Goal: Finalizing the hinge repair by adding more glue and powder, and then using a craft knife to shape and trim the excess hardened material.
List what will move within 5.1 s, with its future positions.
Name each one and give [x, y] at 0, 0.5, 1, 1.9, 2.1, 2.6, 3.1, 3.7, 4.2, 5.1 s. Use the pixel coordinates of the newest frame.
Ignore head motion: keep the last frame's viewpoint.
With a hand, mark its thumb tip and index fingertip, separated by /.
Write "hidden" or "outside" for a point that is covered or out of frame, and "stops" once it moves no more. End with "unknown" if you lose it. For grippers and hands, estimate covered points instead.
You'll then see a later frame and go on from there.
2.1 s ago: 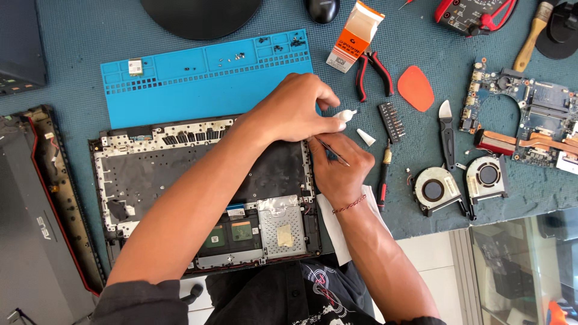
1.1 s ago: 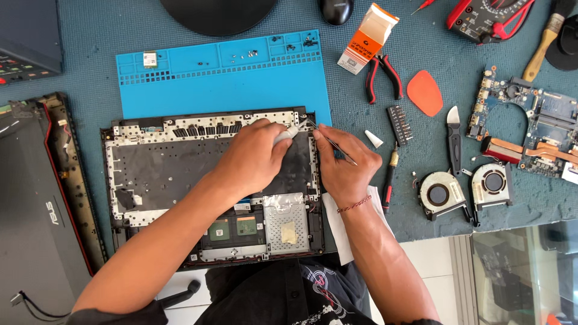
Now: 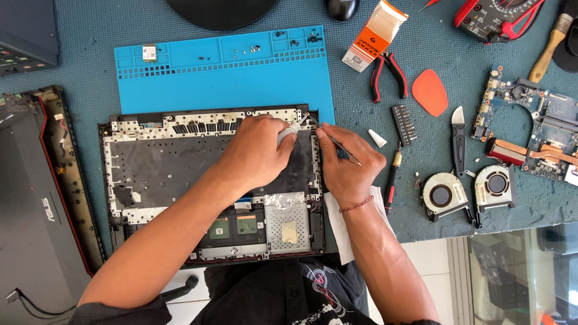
small white glue bottle: [290, 132] [290, 132] [289, 105] [353, 103] stops
straight metal tweezers: [342, 149] [343, 149] [341, 147] [343, 151] [343, 149] [345, 143] [352, 137] [337, 160] [333, 165] [345, 143]
left hand: [292, 137]/[290, 132] [293, 138]/[291, 135] [292, 112]/[289, 97] [342, 107]/[352, 81] [348, 111]/[354, 91] [302, 116]/[306, 103] [299, 110]/[303, 113] [295, 114]/[299, 109] stops
right hand: [319, 128]/[322, 129] [318, 128]/[323, 129] [319, 127]/[322, 129] [321, 129]/[326, 130] [321, 130]/[326, 131] [324, 126]/[330, 126] [331, 124]/[336, 121] [315, 136]/[315, 135] [313, 137]/[307, 139] [320, 124]/[321, 124]

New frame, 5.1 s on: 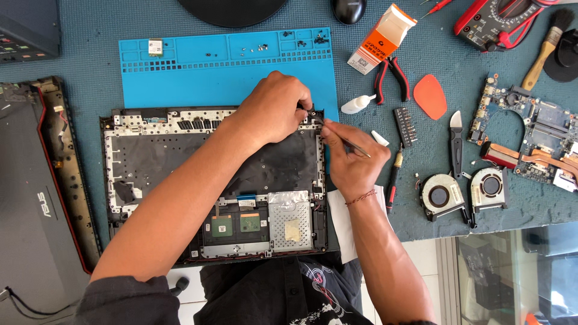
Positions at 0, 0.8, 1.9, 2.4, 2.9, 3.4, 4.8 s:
straight metal tweezers: [349, 144] [359, 147] [336, 150] stops
left hand: [300, 115]/[305, 111] [307, 112]/[304, 116] [304, 142]/[300, 148] [282, 182]/[285, 185] [274, 182]/[271, 188] [293, 204]/[287, 207] [307, 207]/[298, 179]
right hand: [327, 125]/[328, 124] [339, 130]/[344, 129] [332, 157]/[345, 159] [333, 155]/[344, 144] [332, 150]/[334, 146] [322, 147]/[322, 145] [306, 33]/[295, 33]

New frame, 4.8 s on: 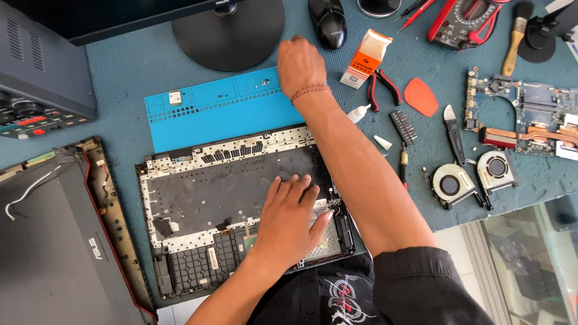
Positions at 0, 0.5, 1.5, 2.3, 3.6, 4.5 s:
red and black screwdriver: [404, 171] [404, 171] [404, 171] [388, 184] [369, 141] [329, 112]
left hand: [328, 213]/[315, 189] [320, 204]/[314, 183] [339, 179]/[340, 181] [331, 169]/[328, 158] [324, 165]/[328, 150] [314, 130]/[322, 122]
right hand: [300, 64]/[290, 65] [304, 95]/[301, 104] [347, 191]/[337, 181] [369, 180]/[364, 171] [363, 141]/[401, 114] [325, 116]/[331, 94]

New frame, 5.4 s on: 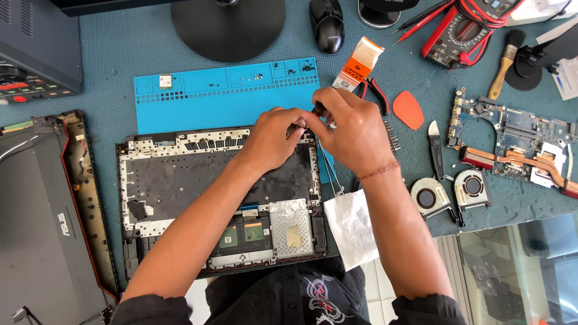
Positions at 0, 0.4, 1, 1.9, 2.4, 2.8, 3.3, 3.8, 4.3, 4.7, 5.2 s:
red and black screwdriver: [318, 109] [315, 111] [314, 113] [319, 113] [316, 112] [315, 117] [315, 109] [316, 114] [314, 119] [352, 153] [342, 171]
left hand: [299, 130]/[307, 122] [299, 130]/[304, 126] [299, 131]/[306, 120] [304, 132]/[305, 123] [303, 132]/[307, 119] [302, 133]/[304, 119] [299, 129]/[305, 123] [298, 133]/[305, 116] [293, 138]/[299, 116] [298, 149]/[299, 130] [300, 152]/[300, 128]
right hand: [309, 112]/[314, 102] [296, 102]/[314, 104] [299, 113]/[318, 112] [302, 107]/[325, 113] [304, 115]/[322, 111] [301, 117]/[312, 109] [302, 112]/[324, 105] [309, 118]/[317, 110] [306, 121]/[313, 113] [358, 163]/[372, 167] [340, 184]/[347, 174]

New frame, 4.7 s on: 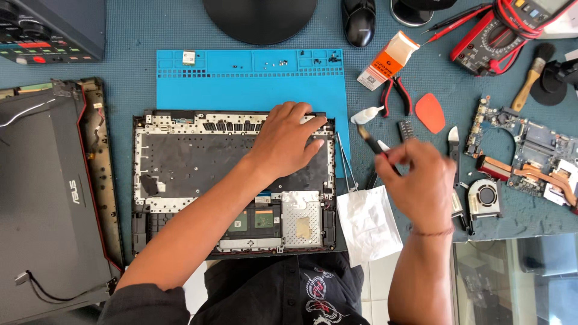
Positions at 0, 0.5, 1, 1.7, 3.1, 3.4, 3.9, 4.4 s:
red and black screwdriver: [377, 149] [361, 166] [360, 195] hidden hidden hidden hidden hidden
laptop palmrest chassis: [235, 184] [235, 184] [235, 184] [233, 182] [219, 178] stops
left hand: [318, 140]/[321, 121] [319, 143]/[322, 119] [302, 161]/[297, 130] [284, 185]/[273, 153] [126, 141]/[103, 151] [125, 143]/[102, 155] [124, 143]/[102, 157] [128, 140]/[106, 152]
right hand: [379, 160]/[393, 165] [355, 180]/[363, 170] [337, 126]/[334, 124] [333, 122]/[333, 120] [351, 126]/[363, 135] [352, 127]/[366, 137] [354, 125]/[367, 136] [357, 125]/[365, 136]

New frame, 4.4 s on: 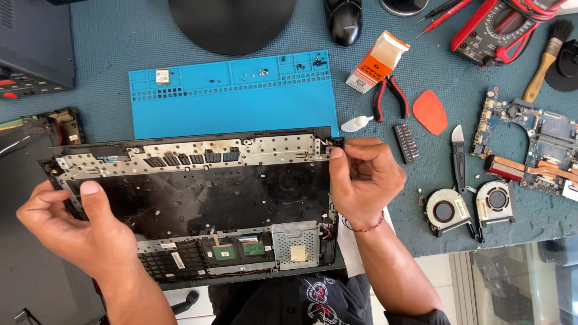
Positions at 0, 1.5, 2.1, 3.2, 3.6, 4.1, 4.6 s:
left hand: [88, 188]/[67, 201] [82, 194]/[66, 208] [76, 205]/[55, 219] [300, 160]/[296, 136] [314, 145]/[325, 133] [315, 143]/[318, 143] [313, 138]/[324, 133]
right hand: [338, 147]/[348, 158] [337, 148]/[353, 134] [338, 158]/[350, 147] [322, 139]/[329, 130] [323, 142]/[332, 128] [325, 141]/[335, 141] [324, 140]/[334, 135]

